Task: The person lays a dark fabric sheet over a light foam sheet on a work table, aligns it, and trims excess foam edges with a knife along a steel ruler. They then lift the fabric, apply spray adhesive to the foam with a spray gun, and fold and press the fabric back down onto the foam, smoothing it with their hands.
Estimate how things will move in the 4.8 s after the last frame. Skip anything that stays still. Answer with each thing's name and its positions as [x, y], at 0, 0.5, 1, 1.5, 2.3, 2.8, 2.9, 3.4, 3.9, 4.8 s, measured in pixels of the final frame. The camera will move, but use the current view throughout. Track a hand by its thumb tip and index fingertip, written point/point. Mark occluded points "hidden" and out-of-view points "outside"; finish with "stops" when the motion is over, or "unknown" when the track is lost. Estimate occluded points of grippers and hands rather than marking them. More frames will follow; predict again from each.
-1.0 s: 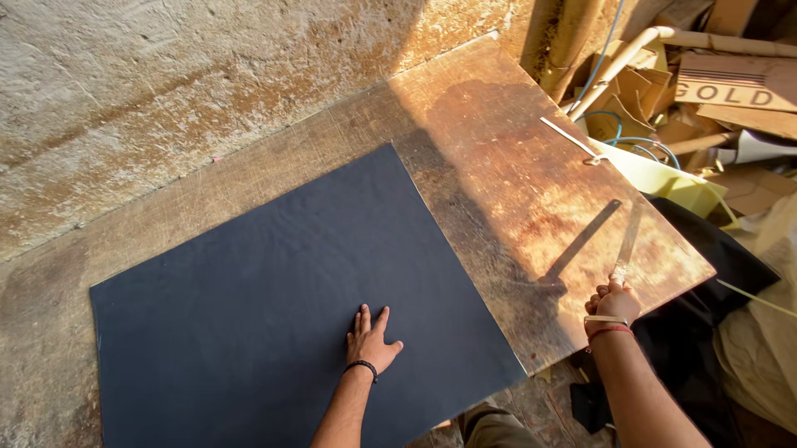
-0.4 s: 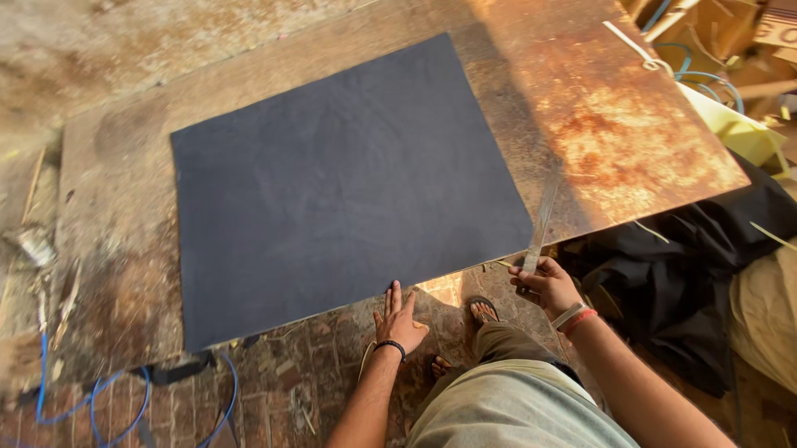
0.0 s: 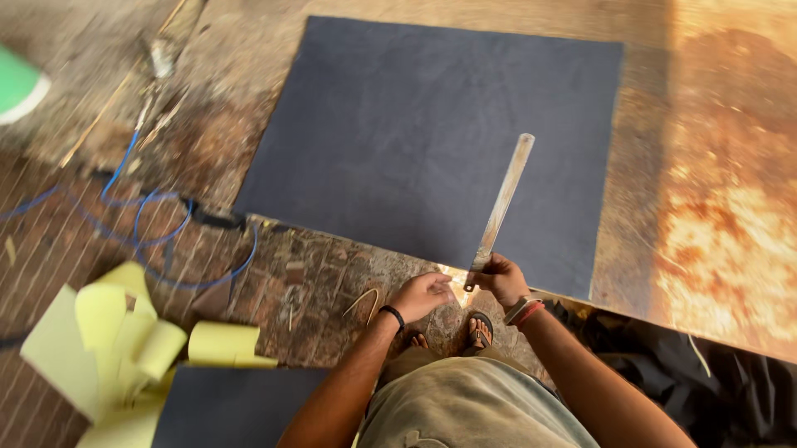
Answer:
steel ruler: [501, 209] [343, 205] [218, 209] [183, 173] [199, 129] [194, 142] stops
foam sheet faced with dark fabric: [442, 149] [442, 149] [442, 149] [442, 149] [442, 149] [442, 149] [442, 149] [448, 179] [443, 165] [406, 85]
left hand: [447, 296]/[447, 280] [353, 281]/[358, 276] [260, 273]/[267, 269] [218, 231]/[225, 228] [222, 182]/[219, 172] [262, 221]/[269, 212] [276, 230]/[285, 227] [326, 261]/[335, 274] [321, 205]/[329, 225] outside
right hand: [471, 275]/[474, 266] [359, 271]/[361, 273] [296, 244]/[296, 246] [285, 168]/[287, 171] [301, 177]/[301, 178] [317, 283]/[318, 283] [326, 305]/[326, 306] [432, 329]/[432, 326] [496, 280]/[488, 288] [706, 11]/[647, 7]

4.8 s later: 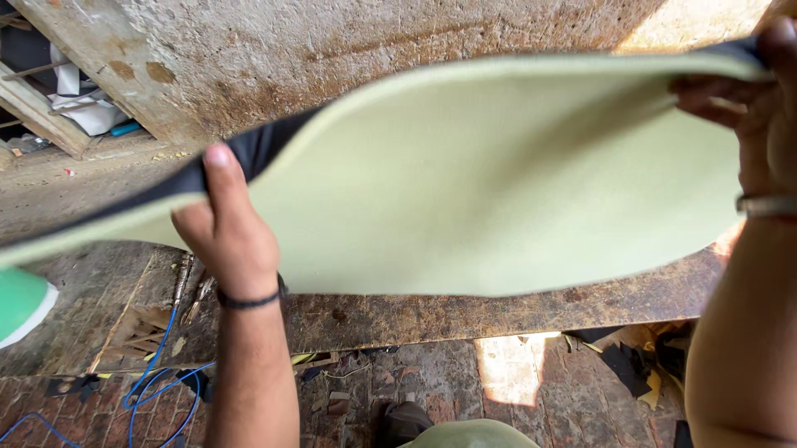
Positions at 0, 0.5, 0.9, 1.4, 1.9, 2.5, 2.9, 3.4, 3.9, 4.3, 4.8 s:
foam sheet faced with dark fabric: [461, 180] [465, 241] [485, 252] [477, 252] [471, 230] [399, 238] stops
metal spray gun: [182, 280] [182, 280] [182, 280] [182, 280] [182, 280] [182, 280] [180, 246] [201, 247] [174, 209] [313, 193] [357, 197]
blue air hose: [147, 386] [147, 386] [147, 386] [147, 386] [147, 386] [147, 386] [147, 386] [98, 377] [69, 345] [162, 345] [216, 396]
left hand: [219, 155]/[243, 177] [338, 164]/[351, 175] [418, 313]/[411, 298] [410, 338]/[403, 310] [366, 372]/[360, 363] [239, 350]/[236, 346] [207, 300]/[200, 297] [224, 285]/[217, 293] [219, 277]/[215, 266] [303, 307]/[304, 287] [310, 385]/[303, 396]
right hand: [759, 57]/[706, 67] [565, 128]/[567, 131] [504, 315]/[519, 291] [504, 333]/[514, 299] [478, 313]/[485, 297] [327, 313]/[329, 308] [261, 297]/[266, 292] [269, 305]/[278, 301] [231, 277]/[246, 261] [320, 231]/[331, 227] [371, 236]/[374, 237]

